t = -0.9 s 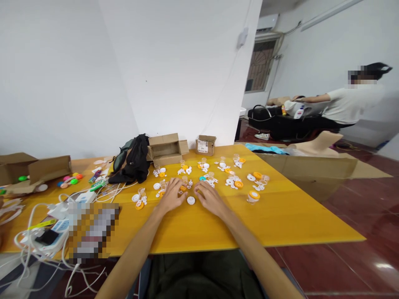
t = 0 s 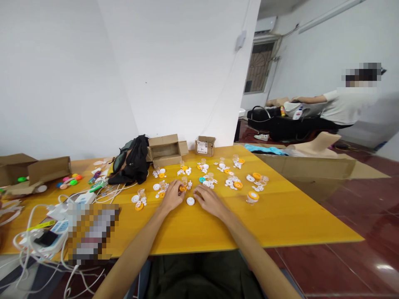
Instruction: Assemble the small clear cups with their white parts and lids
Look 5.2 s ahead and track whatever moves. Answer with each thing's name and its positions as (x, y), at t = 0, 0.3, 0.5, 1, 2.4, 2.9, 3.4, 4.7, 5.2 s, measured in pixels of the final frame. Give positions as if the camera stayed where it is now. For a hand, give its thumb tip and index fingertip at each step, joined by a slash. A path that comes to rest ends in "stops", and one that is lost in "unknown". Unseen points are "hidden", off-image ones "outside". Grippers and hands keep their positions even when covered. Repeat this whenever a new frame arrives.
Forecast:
orange round lid: (183, 189) (188, 193) (190, 197) stops
left hand: (182, 192)/(185, 190) (188, 197)/(189, 193) (190, 201)/(191, 196) (190, 204)/(192, 198) (190, 203)/(192, 199) (181, 194)/(185, 189) (180, 192)/(185, 194) stops
right hand: (195, 194)/(192, 198) (197, 195)/(193, 197) (198, 195)/(194, 197) (198, 195)/(194, 197) (197, 195)/(193, 198) (199, 191)/(193, 193) (201, 194)/(186, 189) (199, 190)/(190, 190) (196, 189)/(191, 188)

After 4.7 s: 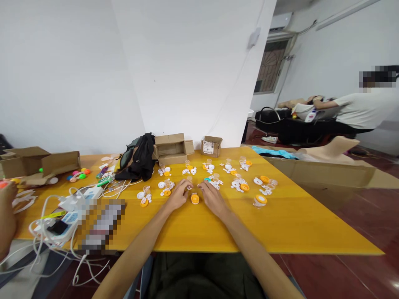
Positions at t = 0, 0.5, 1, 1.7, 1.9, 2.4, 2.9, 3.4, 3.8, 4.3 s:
left hand: (184, 193)/(194, 190) (186, 192)/(193, 192) (189, 189)/(192, 187) (193, 188)/(194, 184) (194, 189)/(195, 185) (188, 188)/(192, 188) (188, 190)/(193, 190) (190, 192)/(191, 190) (193, 188)/(191, 185) (196, 187)/(194, 185)
right hand: (204, 190)/(195, 190) (201, 188)/(196, 187) (200, 187)/(193, 186) (195, 190)/(193, 188) (195, 189)/(193, 188) (198, 189)/(195, 188) (198, 189)/(196, 190) (197, 188)/(195, 190) stops

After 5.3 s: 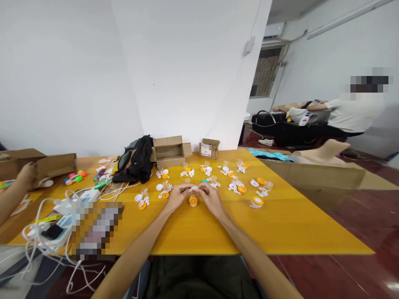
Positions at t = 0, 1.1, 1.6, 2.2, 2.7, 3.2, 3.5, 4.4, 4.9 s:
left hand: (194, 190)/(195, 187) (194, 190)/(194, 189) (193, 190)/(194, 188) (194, 190)/(195, 189) (194, 189)/(193, 189) (195, 190)/(194, 190) (196, 191)/(194, 191) (196, 190)/(192, 190) (190, 187)/(186, 186)
right hand: (195, 188)/(196, 191) (195, 189)/(194, 191) (196, 189)/(195, 191) (196, 189)/(194, 190) (196, 189)/(194, 191) (192, 194)/(194, 192) (193, 192)/(194, 192) (194, 190)/(194, 190) (197, 197)/(189, 200)

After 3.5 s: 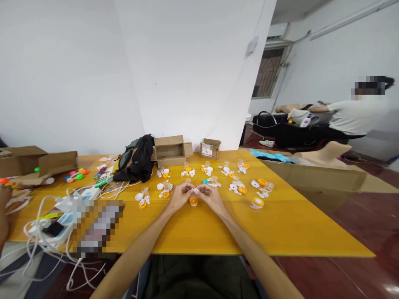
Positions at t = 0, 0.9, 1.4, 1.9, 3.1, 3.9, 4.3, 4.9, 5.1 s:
small white plastic shell: (195, 190) (194, 189) (189, 184) (191, 188) (195, 189) stops
small white plastic insert: (196, 191) (196, 190) (191, 183) (193, 187) (196, 189) stops
left hand: (197, 191)/(195, 191) (196, 190)/(193, 190) (191, 187)/(186, 186) (194, 192)/(190, 190) (197, 192)/(192, 192) stops
right hand: (193, 192)/(195, 192) (194, 190)/(194, 190) (197, 196)/(189, 200) (196, 192)/(194, 196) (195, 192)/(195, 194) (195, 191)/(193, 192) stops

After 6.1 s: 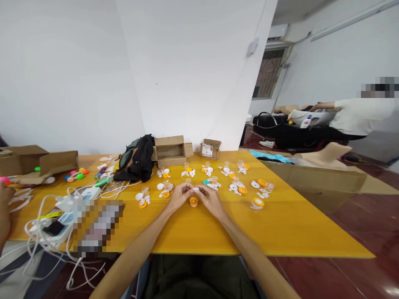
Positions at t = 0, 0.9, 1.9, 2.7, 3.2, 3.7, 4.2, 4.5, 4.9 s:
orange round lid: (193, 201) (194, 201) (193, 197) (193, 198) (193, 198) (193, 198) (192, 198) (192, 195) (192, 188)
white round base: (193, 205) (194, 205) (193, 202) hidden hidden hidden hidden (193, 199) (195, 190)
left hand: (197, 191)/(194, 192) (196, 198)/(194, 191) (195, 202)/(193, 199) (196, 202)/(192, 200) (196, 202)/(192, 200) (197, 201)/(193, 200) (196, 202)/(194, 200) (197, 200)/(194, 197) (197, 192)/(195, 188)

